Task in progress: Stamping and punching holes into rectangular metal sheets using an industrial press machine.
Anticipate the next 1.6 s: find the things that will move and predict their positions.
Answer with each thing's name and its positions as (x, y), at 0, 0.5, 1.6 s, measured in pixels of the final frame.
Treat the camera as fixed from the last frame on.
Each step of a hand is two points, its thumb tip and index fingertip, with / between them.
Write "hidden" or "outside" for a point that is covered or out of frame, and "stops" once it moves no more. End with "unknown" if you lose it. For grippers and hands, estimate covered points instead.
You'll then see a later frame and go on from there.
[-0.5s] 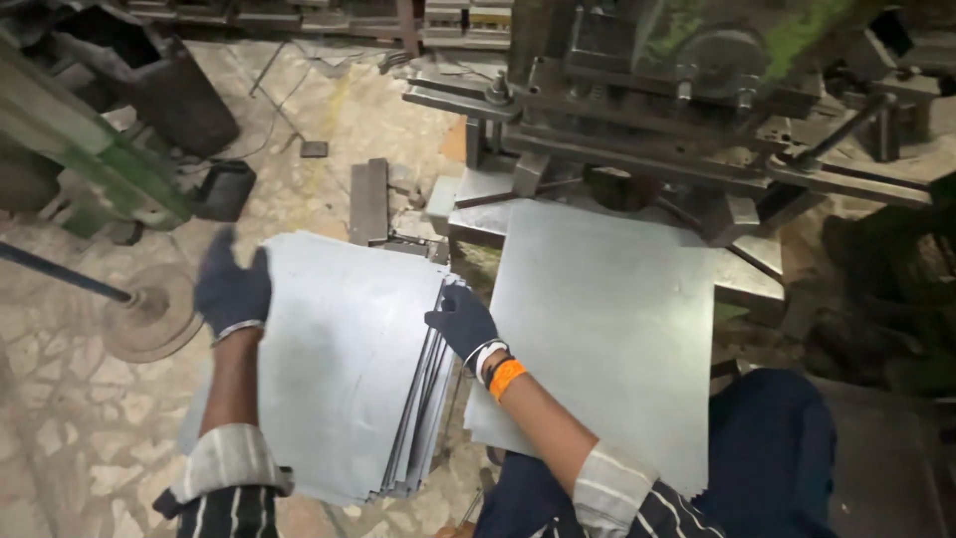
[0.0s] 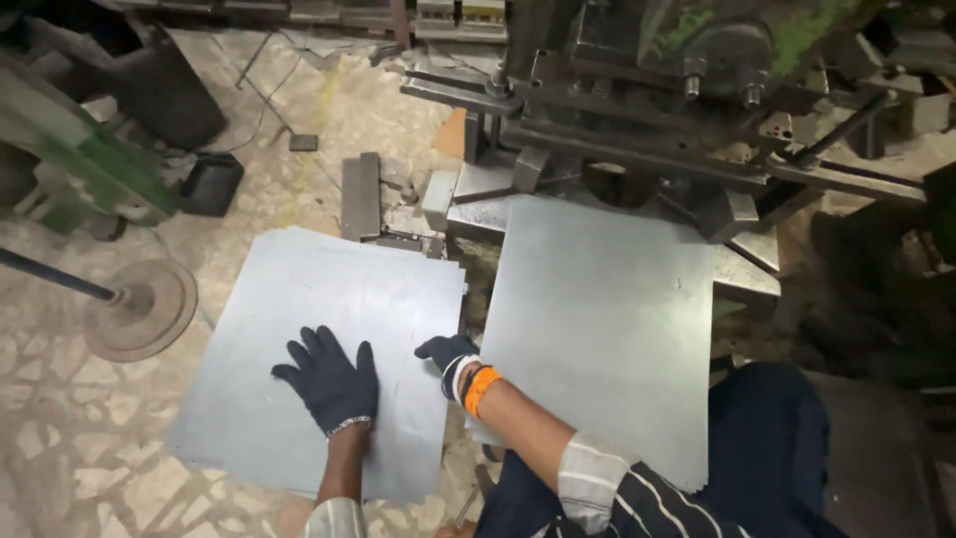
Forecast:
rectangular metal sheet with notched corners: (329, 363) (423, 348) (655, 229)
left hand: (365, 342)/(319, 329) (332, 343)/(322, 342) (573, 185)/(547, 185)
right hand: (439, 362)/(428, 346) (513, 322)/(504, 303) (761, 203)/(764, 194)

